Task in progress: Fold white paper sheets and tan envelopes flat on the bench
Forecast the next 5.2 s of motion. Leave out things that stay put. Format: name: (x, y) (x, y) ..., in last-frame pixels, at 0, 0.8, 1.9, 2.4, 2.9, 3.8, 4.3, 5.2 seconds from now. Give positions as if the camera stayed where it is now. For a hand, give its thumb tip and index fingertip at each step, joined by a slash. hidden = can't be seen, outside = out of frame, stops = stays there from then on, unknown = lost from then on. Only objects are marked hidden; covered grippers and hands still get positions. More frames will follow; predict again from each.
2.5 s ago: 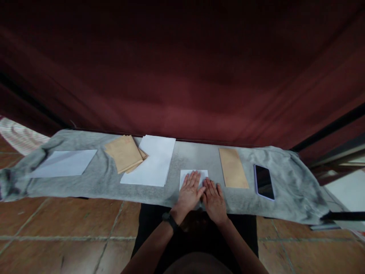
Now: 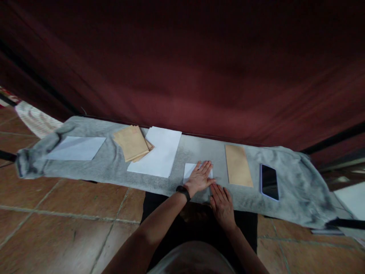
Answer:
small folded white paper: (198, 174) (198, 174) (200, 178) (211, 169) (203, 173) stops
tan envelope: (131, 143) (131, 143) (131, 143) (131, 143) (131, 143) (131, 143) (131, 143) (125, 150)
left hand: (215, 180)/(213, 167) (193, 173)/(191, 161) (193, 167)/(191, 167) (197, 169)/(192, 164) (188, 174)/(189, 161) (196, 178)/(195, 166) (182, 172)/(181, 162) (135, 162)/(127, 167)
right hand: (213, 199)/(210, 186) (213, 197)/(211, 185) (209, 196)/(208, 182) (216, 174)/(208, 172) (215, 182)/(218, 172) (203, 179)/(204, 169) (206, 179)/(208, 168) (206, 179)/(209, 169)

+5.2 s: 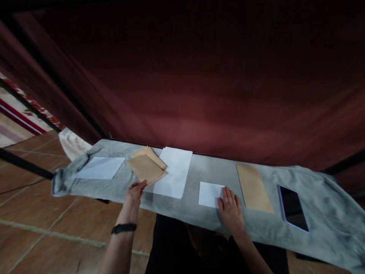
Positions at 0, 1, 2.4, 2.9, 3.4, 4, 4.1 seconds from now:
tan envelope: (145, 169) (195, 193) (203, 208) (206, 207) (201, 204) (182, 199) (182, 199)
left hand: (153, 181)/(145, 186) (207, 215)/(204, 221) (212, 224)/(225, 208) (205, 221)/(217, 200) (204, 215)/(212, 193) (188, 209)/(186, 185) (188, 209)/(185, 184)
right hand: (221, 201)/(223, 190) (211, 199)/(209, 195) unknown

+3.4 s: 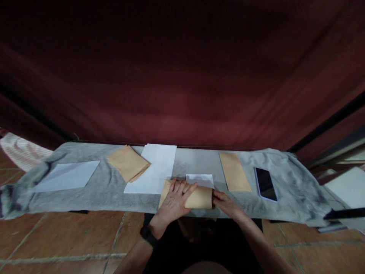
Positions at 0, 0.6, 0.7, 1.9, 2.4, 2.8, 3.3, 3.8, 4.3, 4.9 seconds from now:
tan envelope: (186, 196) (167, 194) (167, 195) (168, 195) (180, 193) (180, 194) (181, 192) (182, 191) (188, 183) (194, 175)
left hand: (190, 206)/(196, 184) (174, 203)/(170, 180) (174, 203)/(169, 180) (176, 206)/(172, 180) (186, 208)/(184, 180) (186, 208)/(185, 180) (186, 207)/(185, 180) (186, 207)/(185, 180) (183, 194)/(175, 176) (196, 187)/(193, 184)
right hand: (211, 192)/(209, 191) (208, 189)/(211, 186) (208, 189)/(210, 186) (214, 188)/(215, 192) (200, 192)/(197, 194) (201, 196)/(197, 198) (203, 192)/(203, 186) (202, 193)/(200, 194) (204, 187)/(201, 189) (208, 189)/(204, 189)

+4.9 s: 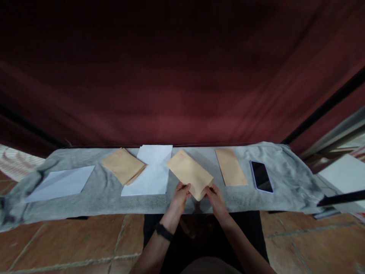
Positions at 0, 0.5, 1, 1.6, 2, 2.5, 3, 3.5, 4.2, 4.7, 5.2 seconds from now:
left hand: (193, 185)/(190, 183) (185, 185)/(184, 178) (195, 169)/(192, 160) (198, 175)/(197, 165) (200, 186)/(200, 175) (198, 199)/(203, 192) (192, 201)/(196, 195) (192, 201)/(197, 195) (193, 201)/(197, 195) (192, 194)/(197, 193) (198, 171)/(197, 162)
right hand: (204, 186)/(201, 187) (206, 191)/(202, 186) (203, 193)/(198, 187) (204, 193)/(199, 189) (204, 193)/(200, 189) (205, 192)/(201, 188) (198, 188)/(192, 183) (192, 168)/(189, 160) (195, 181)/(190, 172) (199, 198)/(193, 187) (201, 200)/(194, 192)

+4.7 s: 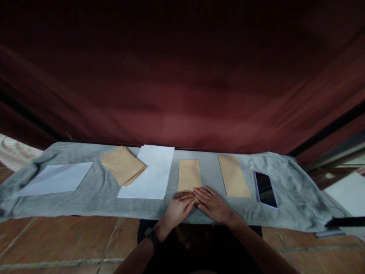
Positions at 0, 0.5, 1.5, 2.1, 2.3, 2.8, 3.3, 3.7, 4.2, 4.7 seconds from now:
left hand: (193, 202)/(197, 201) (200, 177)/(199, 167) (201, 192)/(203, 181) (205, 211)/(204, 194) (204, 211)/(203, 197) (199, 211)/(203, 204) (201, 213)/(203, 203) (202, 214)/(204, 203) (200, 213)/(203, 203) (190, 208)/(195, 201)
right hand: (200, 207)/(194, 194) (201, 210)/(195, 200) (207, 201)/(201, 199) (208, 202)/(203, 200) (207, 202)/(203, 199) (207, 202)/(203, 200) (206, 207)/(201, 200) (206, 210)/(200, 200) (206, 210)/(201, 200) (205, 207)/(200, 201)

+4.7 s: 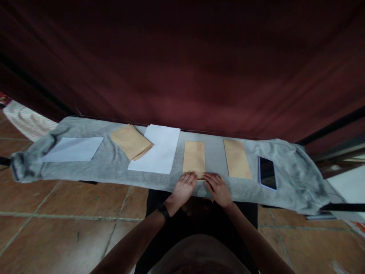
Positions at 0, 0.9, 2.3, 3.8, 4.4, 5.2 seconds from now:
left hand: (193, 183)/(197, 177) (202, 169)/(205, 161) (189, 177)/(188, 167) (195, 175)/(192, 163) (192, 173)/(195, 164) (189, 170)/(192, 164)
right hand: (207, 183)/(203, 178) (199, 190)/(196, 180) (199, 189)/(200, 177) (199, 179)/(195, 180) (209, 182)/(204, 173) (204, 184)/(201, 173)

